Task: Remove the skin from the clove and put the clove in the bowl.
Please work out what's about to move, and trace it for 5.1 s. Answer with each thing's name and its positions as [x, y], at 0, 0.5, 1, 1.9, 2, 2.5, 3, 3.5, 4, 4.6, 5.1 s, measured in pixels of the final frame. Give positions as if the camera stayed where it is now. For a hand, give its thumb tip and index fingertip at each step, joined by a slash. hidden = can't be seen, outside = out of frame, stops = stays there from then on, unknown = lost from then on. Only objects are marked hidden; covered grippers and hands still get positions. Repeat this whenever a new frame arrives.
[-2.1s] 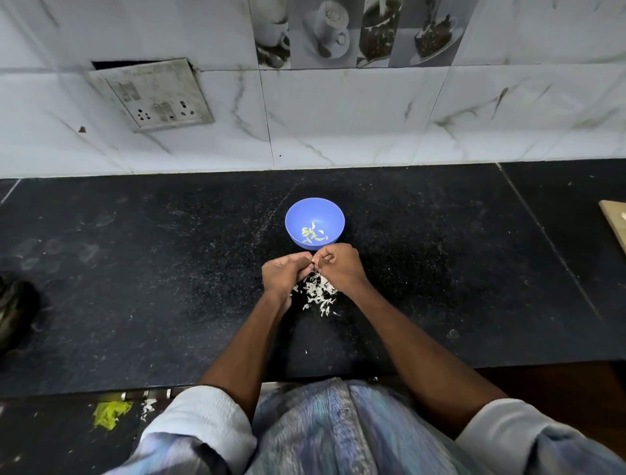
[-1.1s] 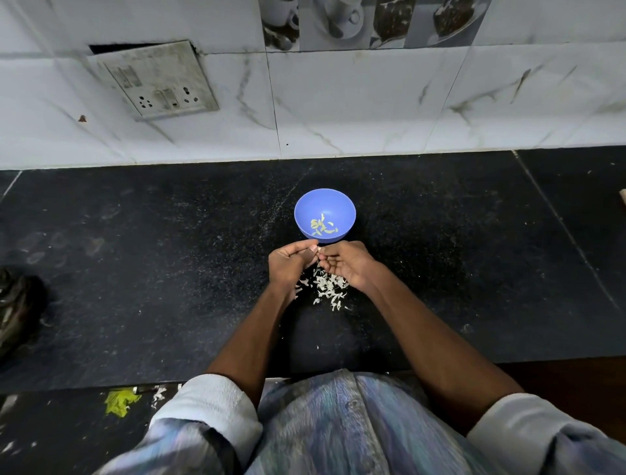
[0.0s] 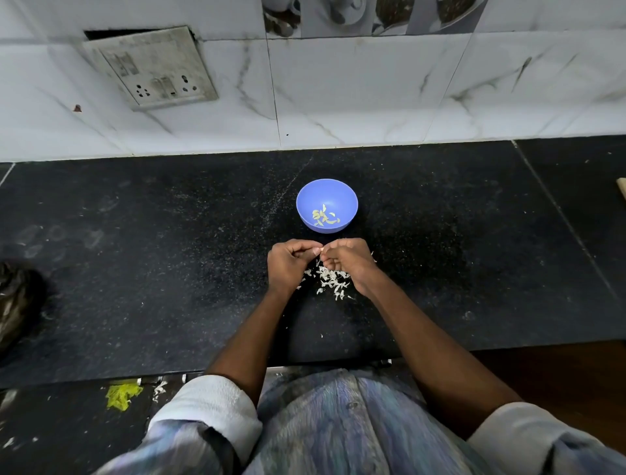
left hand: [317, 252]/[319, 246] [316, 244]/[320, 238] [313, 245]/[317, 239] [313, 251]/[318, 252] [316, 252]/[322, 254] [311, 245]/[321, 246] [319, 246]/[326, 246] [320, 246]/[328, 245] [319, 246]/[327, 246] [326, 246]/[328, 252] [318, 238]/[320, 256]
right hand: [327, 256]/[322, 255] [325, 242]/[321, 248] [324, 249]/[326, 256] [328, 255]/[326, 253] [331, 248]/[330, 250] [328, 249]/[324, 249] [332, 244]/[326, 242] [331, 243]/[327, 242] [336, 245]/[332, 242] [334, 241]/[332, 247] [329, 248]/[327, 246]

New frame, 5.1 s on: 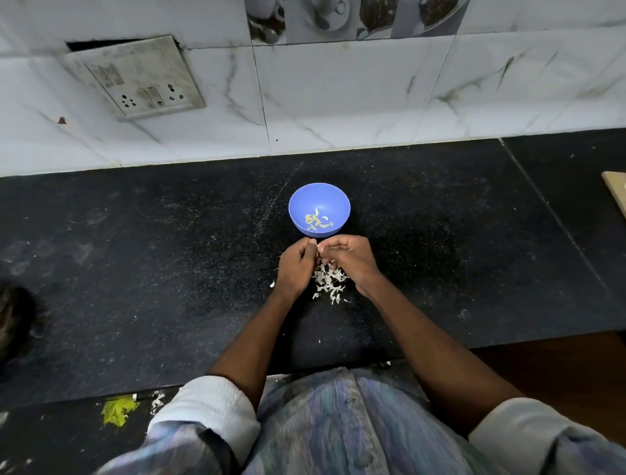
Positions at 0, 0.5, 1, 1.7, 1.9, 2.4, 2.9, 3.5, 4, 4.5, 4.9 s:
small garlic clove: [319, 246] [323, 230] [327, 218] hidden hidden hidden hidden hidden hidden hidden hidden
small garlic clove: hidden hidden hidden hidden [297, 246] [312, 254] [314, 255] [318, 254] stops
left hand: [311, 243]/[315, 260] [303, 236]/[313, 250] [273, 246]/[282, 238] [278, 255]/[284, 254] [288, 247]/[293, 248] [305, 261]/[311, 256] [308, 262]/[316, 254] [309, 261]/[319, 251] [310, 259]/[319, 249] [315, 257]/[320, 249] [312, 256]/[315, 248]
right hand: [323, 252]/[321, 251] [322, 230]/[328, 240] [328, 216]/[326, 217] [307, 255]/[302, 254] [300, 250]/[295, 246] [319, 259]/[312, 257] [323, 257]/[316, 259] [326, 255]/[321, 259] [328, 257]/[318, 257] [327, 253]/[321, 256] [330, 251]/[325, 259]

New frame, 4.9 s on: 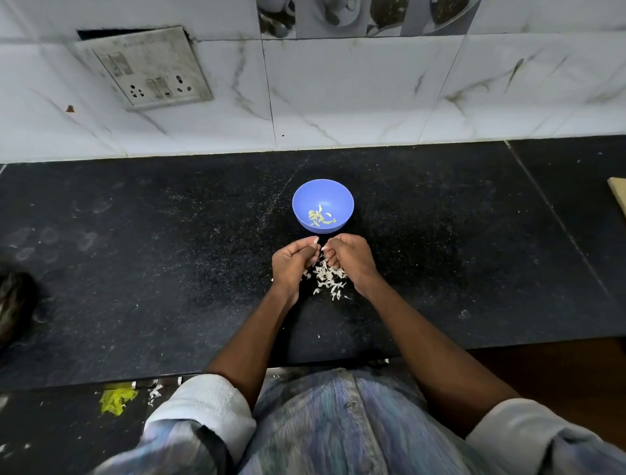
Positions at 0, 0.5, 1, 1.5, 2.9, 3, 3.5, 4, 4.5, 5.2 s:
left hand: [315, 251]/[317, 244] [310, 251]/[319, 250] [310, 242]/[312, 255] [311, 239]/[313, 252] [318, 241]/[317, 252] [317, 240]/[317, 253] [313, 241]/[317, 255] [313, 244]/[318, 260] [308, 246]/[315, 247] [322, 250]/[323, 248]
right hand: [332, 247]/[327, 254] [323, 254]/[321, 246] [321, 252]/[318, 257] [325, 254]/[317, 256] [326, 257]/[321, 258] [326, 255]/[322, 257] [319, 255]/[318, 256] [326, 257]/[321, 259] [333, 246]/[330, 256] [329, 253]/[326, 255]

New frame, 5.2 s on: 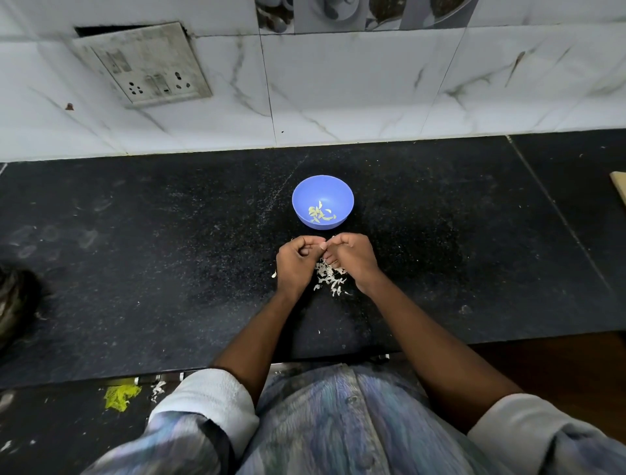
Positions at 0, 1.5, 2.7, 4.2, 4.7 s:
left hand: [322, 246]/[323, 244] [313, 239]/[315, 235] [309, 240]/[317, 235] [322, 245]/[322, 241] [319, 244]/[323, 244]

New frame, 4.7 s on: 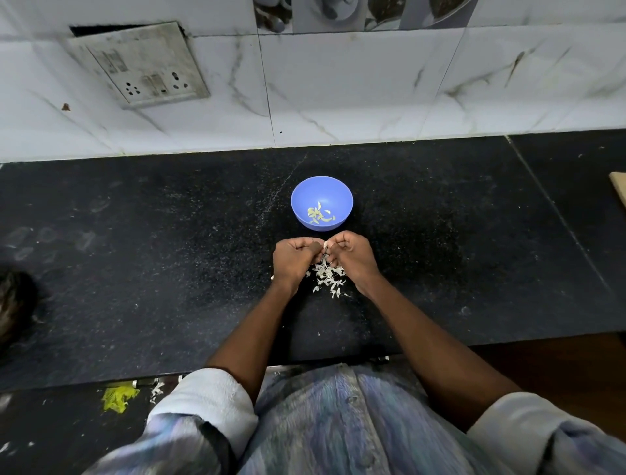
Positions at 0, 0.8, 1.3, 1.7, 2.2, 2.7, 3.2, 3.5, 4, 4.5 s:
left hand: [319, 246]/[322, 246] [322, 246]/[322, 248] [323, 244]/[326, 252] [320, 241]/[323, 249] [318, 244]/[323, 248] [319, 245]/[320, 247] [322, 242]/[316, 255] [329, 246]/[330, 244] [322, 242]/[321, 237] [291, 212]/[297, 208]
right hand: [332, 247]/[329, 249] [329, 244]/[326, 246] [329, 241]/[323, 241] [326, 243]/[322, 238] [332, 245]/[323, 246] [325, 246]/[326, 242] [335, 239]/[327, 247] [333, 244]/[329, 257] [328, 234]/[337, 253] [329, 233]/[342, 242]

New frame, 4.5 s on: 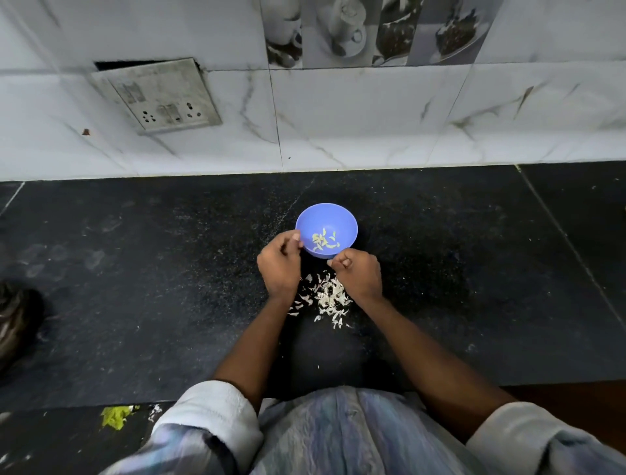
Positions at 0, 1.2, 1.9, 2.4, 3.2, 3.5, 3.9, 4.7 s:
small garlic clove: hidden [296, 277] [295, 278] [305, 275] [320, 279] [320, 265] [332, 260] [323, 268]
left hand: [291, 240]/[297, 236] [261, 301]/[271, 295] [268, 279]/[281, 276] [297, 282]/[308, 275] [304, 281]/[310, 278] [319, 271]/[317, 266] [327, 259]/[329, 258] [319, 267]/[319, 268]
right hand: [329, 261]/[342, 272] [304, 289]/[299, 283] [305, 284]/[299, 284] [305, 275]/[305, 279] [329, 284]/[323, 279] [324, 274]/[323, 269] [332, 267]/[331, 262] [324, 276]/[321, 272]

